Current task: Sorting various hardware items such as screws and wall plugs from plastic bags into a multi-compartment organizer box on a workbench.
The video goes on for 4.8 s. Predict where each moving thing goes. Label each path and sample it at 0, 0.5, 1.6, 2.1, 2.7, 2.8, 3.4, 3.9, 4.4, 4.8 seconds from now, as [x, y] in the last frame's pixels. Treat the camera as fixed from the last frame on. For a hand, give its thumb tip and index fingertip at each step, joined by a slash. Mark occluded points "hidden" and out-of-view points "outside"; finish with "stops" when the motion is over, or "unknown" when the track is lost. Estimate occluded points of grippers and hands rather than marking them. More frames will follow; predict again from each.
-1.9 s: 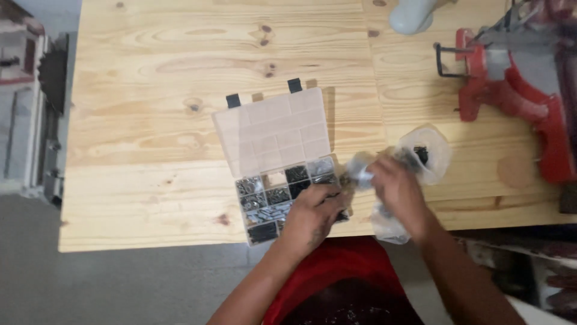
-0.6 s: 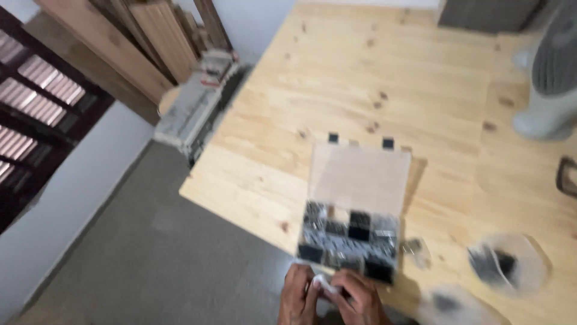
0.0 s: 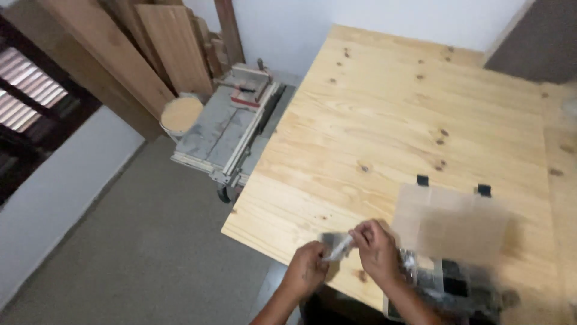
clear plastic bag of short dark screws: [335, 246] [329, 241] [316, 224] [334, 229] [336, 229] [335, 228] [341, 224] stops
left hand: [321, 266]/[322, 264] [336, 256]/[325, 247] [326, 245]/[328, 241] [330, 238]/[332, 226] [326, 235]/[319, 240] [322, 237]/[320, 234] [351, 216]/[350, 221] [424, 269]/[421, 267] [434, 271]/[432, 267] [433, 271]/[441, 263]
right hand: [352, 232]/[355, 235] [328, 241]/[328, 246] [312, 233]/[317, 242] [298, 238]/[305, 240] [366, 293]/[372, 298] [367, 294]/[372, 299] [384, 304]/[384, 300] [434, 323]/[430, 322] [461, 300]/[459, 294] [466, 303]/[465, 296]

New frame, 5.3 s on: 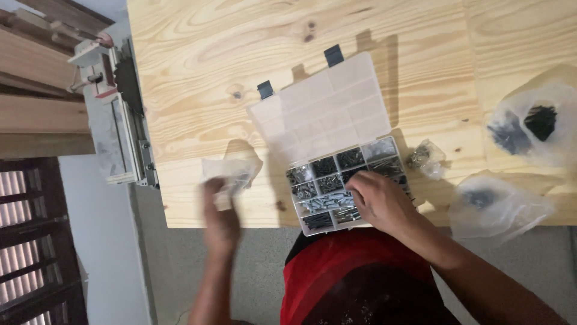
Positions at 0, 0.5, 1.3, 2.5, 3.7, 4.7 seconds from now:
clear plastic bag of short dark screws: [229, 176] [231, 181] [208, 201] [240, 173] stops
left hand: [225, 196]/[225, 181] [229, 175]/[237, 171] [214, 177]/[227, 168] [240, 175]/[244, 169] [318, 172]/[323, 172] [309, 163]/[315, 150]
right hand: [354, 191]/[349, 192] [258, 228]/[252, 219] [199, 194]/[205, 192] [242, 192]/[240, 170] [337, 193]/[336, 183] [339, 164]/[343, 168]

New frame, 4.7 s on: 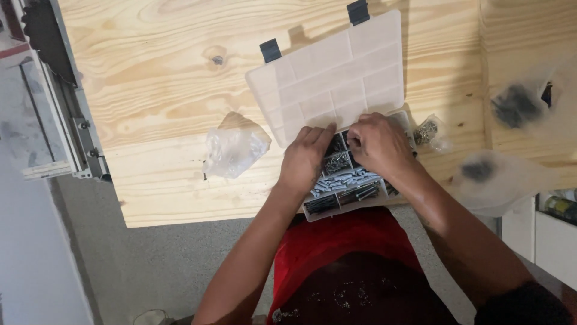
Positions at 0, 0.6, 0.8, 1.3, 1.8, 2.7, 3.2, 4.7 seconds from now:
left hand: [325, 141]/[333, 127] [326, 138]/[321, 125] [329, 138]/[326, 129] [335, 144]/[336, 140] [343, 154]/[339, 149] [324, 153]/[331, 148] [334, 157]/[336, 156] [183, 187]/[191, 182]
right hand: [353, 143]/[358, 147] [355, 144]/[363, 147] [353, 143]/[358, 149] [370, 130]/[370, 123] [374, 133]/[374, 126] [352, 137]/[362, 140] [356, 135]/[364, 138] [333, 155]/[326, 142]

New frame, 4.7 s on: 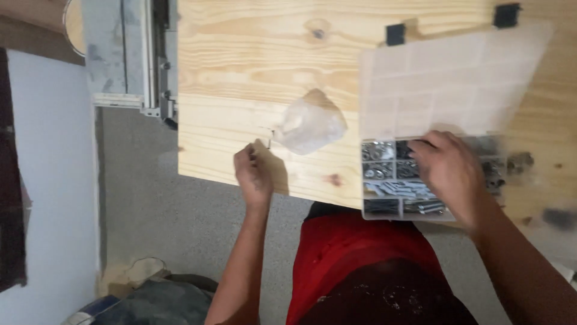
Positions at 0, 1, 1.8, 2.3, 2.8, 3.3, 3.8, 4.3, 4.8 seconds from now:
clear plastic bag of short dark screws: [309, 126] [314, 143] [313, 141] [350, 160] [497, 247] [485, 307] outside [498, 312] outside
clear plastic bag with a few black screws: [557, 224] [557, 224] [557, 224] [557, 224] [557, 224] [557, 224] [557, 224] [557, 224] [574, 220]
left hand: [252, 150]/[258, 148] [291, 162]/[291, 158] [295, 136]/[306, 133] [331, 148]/[337, 146] [411, 164]/[440, 162] [428, 168]/[443, 143] [434, 192]/[453, 171] [508, 314]/[540, 315] outside
right hand: [415, 158]/[410, 143] [324, 176]/[311, 168] [320, 145]/[324, 148] [340, 161]/[347, 161] [542, 272]/[555, 285] [519, 312]/[488, 314] outside outside outside

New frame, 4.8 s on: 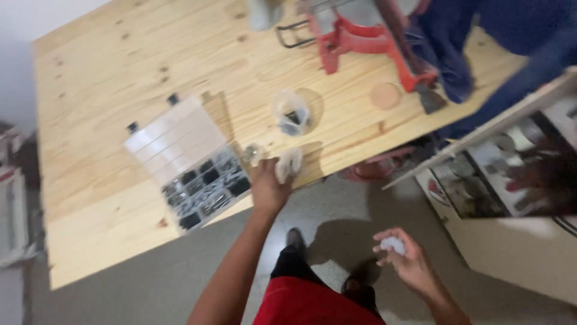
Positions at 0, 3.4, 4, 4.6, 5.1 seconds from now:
white plastic bag: hidden [423, 197] [418, 206] [425, 206] [405, 242]
left hand: [292, 175]/[279, 159] [393, 320]/[387, 321] [392, 324]/[388, 321] [408, 298]/[395, 286] [392, 250]/[393, 248]
right hand: [386, 245]/[382, 241] [435, 209]/[432, 205] [427, 216]/[423, 204] [454, 206]/[453, 212] [433, 236]/[435, 239]

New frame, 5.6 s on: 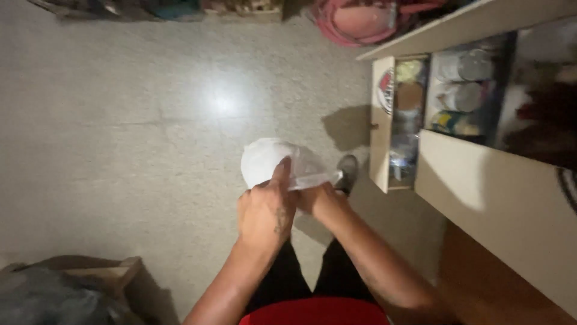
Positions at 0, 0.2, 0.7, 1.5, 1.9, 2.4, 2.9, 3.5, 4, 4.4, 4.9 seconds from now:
white plastic bag: [281, 165] [276, 178] [315, 178] [421, 100] [406, 122] [430, 86] [430, 86] hidden hidden hidden hidden
left hand: [287, 191]/[291, 160] [252, 181]/[262, 158] [273, 158]/[292, 138] [314, 254]/[310, 244] [307, 238]/[301, 233] [293, 197]/[287, 193] [226, 236]/[226, 222] outside unknown
right hand: [286, 191]/[290, 185] [269, 183]/[274, 171] [354, 228]/[365, 185] [415, 141]/[418, 125] [394, 149]/[394, 141] unknown

